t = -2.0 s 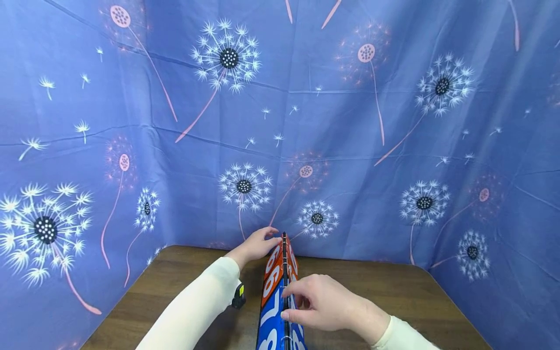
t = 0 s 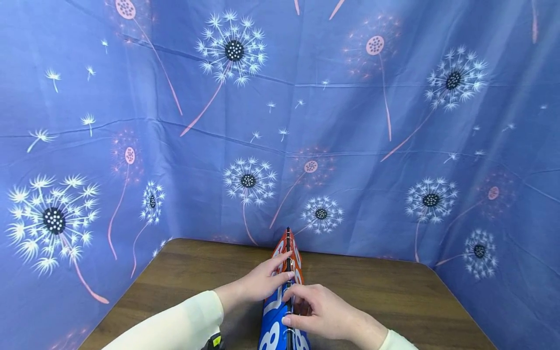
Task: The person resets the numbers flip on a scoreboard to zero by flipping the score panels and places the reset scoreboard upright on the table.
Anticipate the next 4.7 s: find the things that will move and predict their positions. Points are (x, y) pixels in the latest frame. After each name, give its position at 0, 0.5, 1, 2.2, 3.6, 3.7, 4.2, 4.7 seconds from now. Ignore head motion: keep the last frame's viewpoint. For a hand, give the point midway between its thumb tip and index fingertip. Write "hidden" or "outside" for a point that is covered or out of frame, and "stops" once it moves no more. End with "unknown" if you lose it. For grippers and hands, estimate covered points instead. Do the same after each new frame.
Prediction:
orange number card (6 and 5): (295, 251) (295, 251) (295, 251) (295, 253) (304, 251) (304, 251) (311, 242) (309, 223)
left hand: (298, 262) (300, 294) (300, 302) (301, 310) stops
right hand: (290, 315) (297, 317) (306, 271) (302, 250) (313, 249) (314, 248) (324, 238) (324, 208)

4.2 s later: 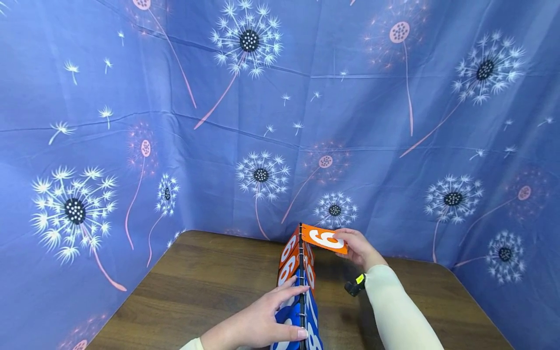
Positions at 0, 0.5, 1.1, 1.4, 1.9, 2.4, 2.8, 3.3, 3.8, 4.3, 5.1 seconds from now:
orange number card (6 and 5): (324, 239) (322, 219) (299, 211) (294, 210) (274, 217) (280, 249) (288, 255) (291, 247) stops
right hand: (337, 235) (339, 205) (297, 193) (282, 200) (271, 221) (286, 236) (296, 249) (310, 216) (327, 234) (319, 245) (320, 249)

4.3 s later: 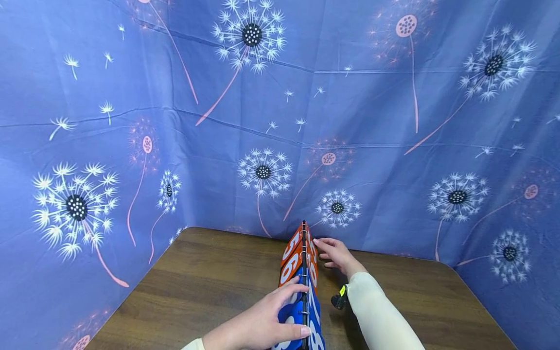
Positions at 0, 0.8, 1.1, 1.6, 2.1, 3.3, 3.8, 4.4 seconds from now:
orange number card (5 and 4): (311, 244) (311, 244) (311, 244) (311, 244) (311, 244) (316, 248) (318, 248) (324, 238)
right hand: (322, 243) (322, 247) (323, 248) (325, 250) (321, 250) (329, 252) (329, 246) (338, 233)

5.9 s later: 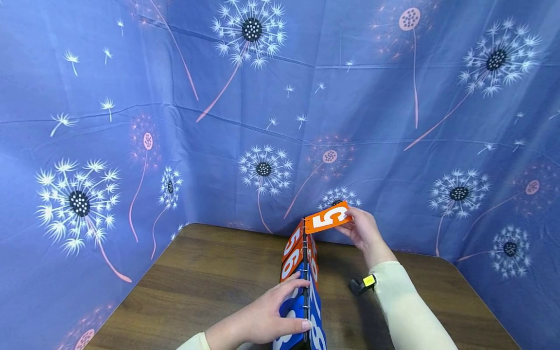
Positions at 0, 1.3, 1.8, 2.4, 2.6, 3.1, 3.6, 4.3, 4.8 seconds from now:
orange number card (5 and 4): (328, 219) (279, 219) (285, 245) (291, 246) (294, 241) stops
right hand: (351, 211) (292, 224) (298, 242) (294, 241) (298, 230) (325, 224) (321, 240) (320, 244) (328, 247)

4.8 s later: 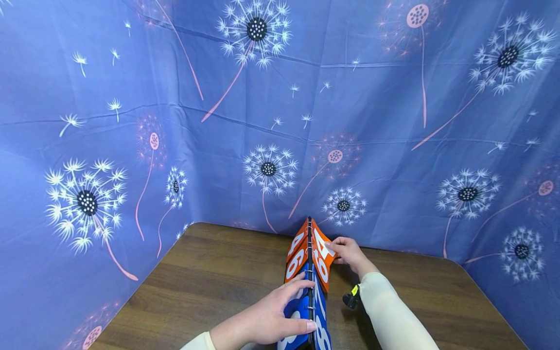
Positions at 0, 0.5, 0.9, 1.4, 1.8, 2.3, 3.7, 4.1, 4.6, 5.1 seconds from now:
orange number card (4 and 3): (322, 243) (324, 242) (331, 236) (334, 221) (321, 209) (283, 211) (299, 239) stops
right hand: (333, 247) (335, 241) (345, 234) (352, 210) (334, 187) (289, 212) (324, 232) (324, 242) (325, 247) (331, 249)

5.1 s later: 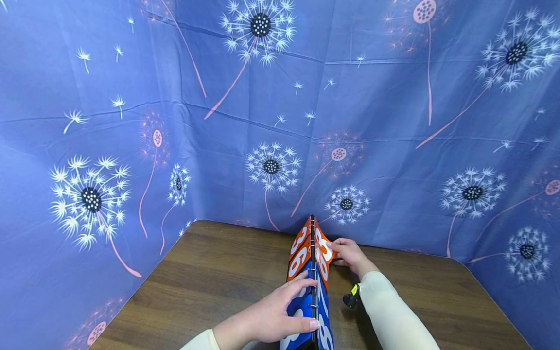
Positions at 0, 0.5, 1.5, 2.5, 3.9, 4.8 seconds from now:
orange number card (3 and 2): (324, 242) (324, 243) (338, 224) (308, 211) (283, 234) (302, 241)
left hand: (324, 303) (324, 303) (324, 304) (329, 310) (327, 320) (328, 319)
right hand: (334, 248) (335, 242) (355, 213) (302, 194) (301, 237) (295, 213)

